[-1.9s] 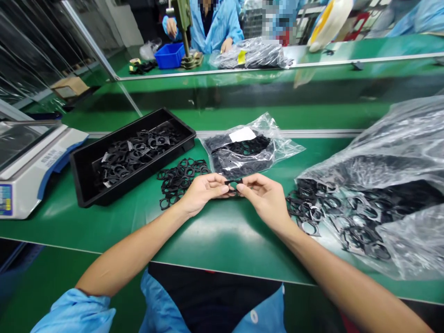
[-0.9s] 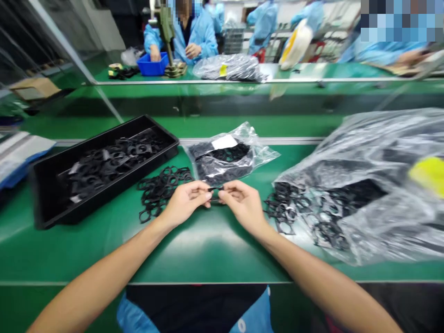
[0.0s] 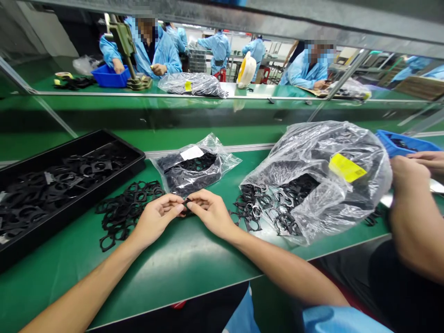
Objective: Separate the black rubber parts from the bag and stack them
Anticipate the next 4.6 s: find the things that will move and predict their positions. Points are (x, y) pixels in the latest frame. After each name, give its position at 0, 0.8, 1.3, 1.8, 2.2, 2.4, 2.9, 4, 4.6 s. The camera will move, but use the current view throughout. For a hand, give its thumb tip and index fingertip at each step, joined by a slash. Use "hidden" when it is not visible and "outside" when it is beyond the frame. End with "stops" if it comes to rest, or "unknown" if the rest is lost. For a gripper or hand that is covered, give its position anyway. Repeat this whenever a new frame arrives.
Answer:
left hand: (186, 204)/(183, 203) (184, 204)/(180, 198) (182, 198)/(178, 194) (180, 197)/(177, 193) (179, 199)/(179, 194) (181, 199)/(181, 197) (185, 202)/(183, 203) (183, 199)/(182, 196) (181, 201)/(176, 196)
right hand: (188, 202)/(186, 201) (185, 206)/(186, 210) (183, 198)/(186, 200) (179, 197)/(187, 206) (180, 198)/(187, 207) (180, 199)/(187, 206) (181, 197)/(185, 196) (181, 196)/(188, 196) (181, 204)/(183, 197)

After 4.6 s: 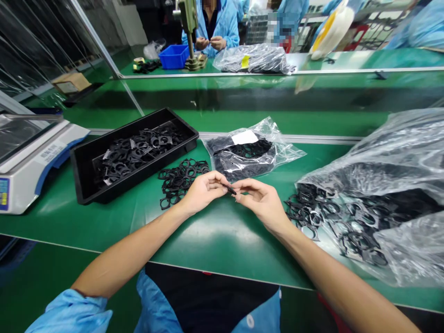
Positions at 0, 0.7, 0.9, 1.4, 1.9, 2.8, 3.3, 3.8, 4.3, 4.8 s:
thin black rubber ring: hidden hidden hidden hidden hidden (231, 172) (225, 185) (229, 180) (229, 176) (223, 168)
black frame part: hidden hidden hidden hidden hidden hidden hidden hidden (319, 191) (251, 171)
left hand: (231, 190)/(226, 184) (231, 190)/(226, 185) (235, 190)/(231, 185) (229, 185)/(232, 184) (146, 138)/(151, 130) (231, 174)/(231, 173) (229, 185)/(232, 180) (230, 182)/(232, 178) (229, 180)/(234, 169) (223, 173)/(226, 161)
right hand: (233, 194)/(234, 187) (232, 194)/(232, 190) (235, 188)/(236, 187) (232, 188)/(234, 185) (233, 192)/(229, 189) (234, 197)/(228, 200) (230, 197)/(227, 201) unknown

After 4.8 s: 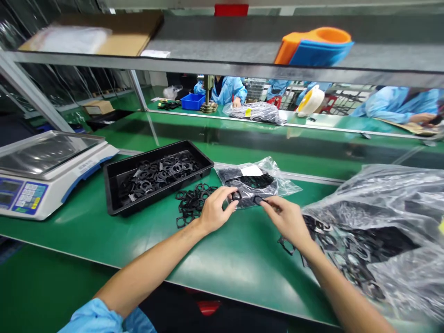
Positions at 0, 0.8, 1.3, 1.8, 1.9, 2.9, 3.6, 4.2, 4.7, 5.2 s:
thin black rubber ring: (236, 196) (247, 214) (248, 215) (252, 215) (251, 215) (248, 213) stops
black frame part: (259, 201) (252, 217) (252, 217) (254, 217) (253, 216) (249, 214) stops
left hand: (236, 200)/(239, 190) (245, 217)/(251, 209) (243, 217)/(251, 211) (245, 218)/(254, 211) (246, 218)/(255, 212) (244, 212)/(242, 212) (242, 211)/(241, 213) (243, 210)/(243, 213) (242, 213)/(248, 213) (241, 212)/(246, 214)
right hand: (262, 199)/(264, 206) (252, 213)/(254, 222) (253, 213)/(254, 222) (252, 213)/(255, 222) (252, 212)/(253, 223) (253, 214)/(251, 224) (251, 216)/(247, 219) (252, 215)/(247, 217) (255, 211)/(259, 225) (253, 219)/(252, 217)

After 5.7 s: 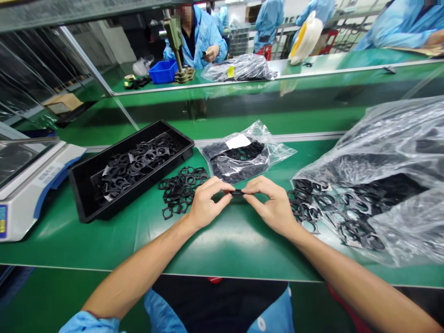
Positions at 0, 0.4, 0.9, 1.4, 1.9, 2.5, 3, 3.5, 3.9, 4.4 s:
left hand: (231, 192)/(234, 192) (235, 197)/(238, 196) (235, 196)/(239, 197) (231, 191)/(234, 192) (234, 190)/(231, 189) (237, 196)/(235, 196) (236, 190)/(230, 189) (239, 195)/(236, 190) (236, 190)/(228, 186) (229, 190)/(238, 188)
right hand: (244, 192)/(243, 197) (248, 190)/(245, 193) (247, 191)/(244, 193) (241, 192)/(242, 194) (239, 192)/(242, 191) (239, 193)/(246, 196) (238, 190)/(245, 193) (238, 193)/(234, 190) (238, 191)/(235, 183) (241, 191)/(239, 189)

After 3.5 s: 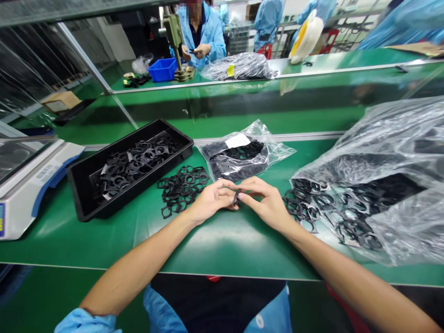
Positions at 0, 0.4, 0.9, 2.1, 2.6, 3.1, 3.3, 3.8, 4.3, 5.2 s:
left hand: (238, 194)/(235, 189) (235, 189)/(227, 185) (228, 189)/(237, 187) (237, 201)/(233, 197) (233, 190)/(230, 188) (235, 189)/(230, 187) (235, 190)/(230, 187) (234, 187)/(229, 185) (232, 188)/(229, 185) (232, 187)/(230, 192)
right hand: (237, 192)/(233, 189) (237, 190)/(234, 182) (240, 190)/(238, 188) (235, 196)/(237, 195) (237, 192)/(239, 190) (234, 191)/(238, 201) stops

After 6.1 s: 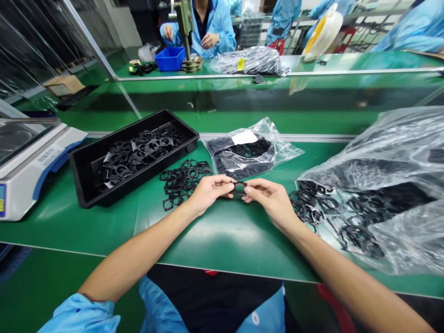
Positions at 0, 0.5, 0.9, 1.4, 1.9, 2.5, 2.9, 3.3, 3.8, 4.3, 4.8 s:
thin black rubber ring: hidden hidden hidden hidden hidden hidden hidden hidden hidden (228, 184) (233, 192)
black frame part: hidden hidden hidden hidden hidden hidden hidden hidden hidden (279, 212) (259, 199)
left hand: (238, 184)/(235, 183) (239, 183)/(234, 184) (239, 189)/(234, 184) (238, 192)/(234, 187) (234, 188)/(235, 184) (158, 151)/(164, 153) (199, 177)/(201, 178) (209, 174)/(210, 172) (213, 173)/(214, 172) (226, 187)/(229, 186) (235, 188)/(234, 187)
right hand: (242, 187)/(243, 186) (242, 188)/(245, 187) (243, 191)/(244, 186) (240, 195)/(240, 189) (238, 185)/(243, 183) (231, 188)/(236, 191) (231, 191)/(236, 197) (233, 195)/(236, 201) (243, 198)/(240, 202) (278, 216)/(274, 214) (259, 202)/(253, 198)

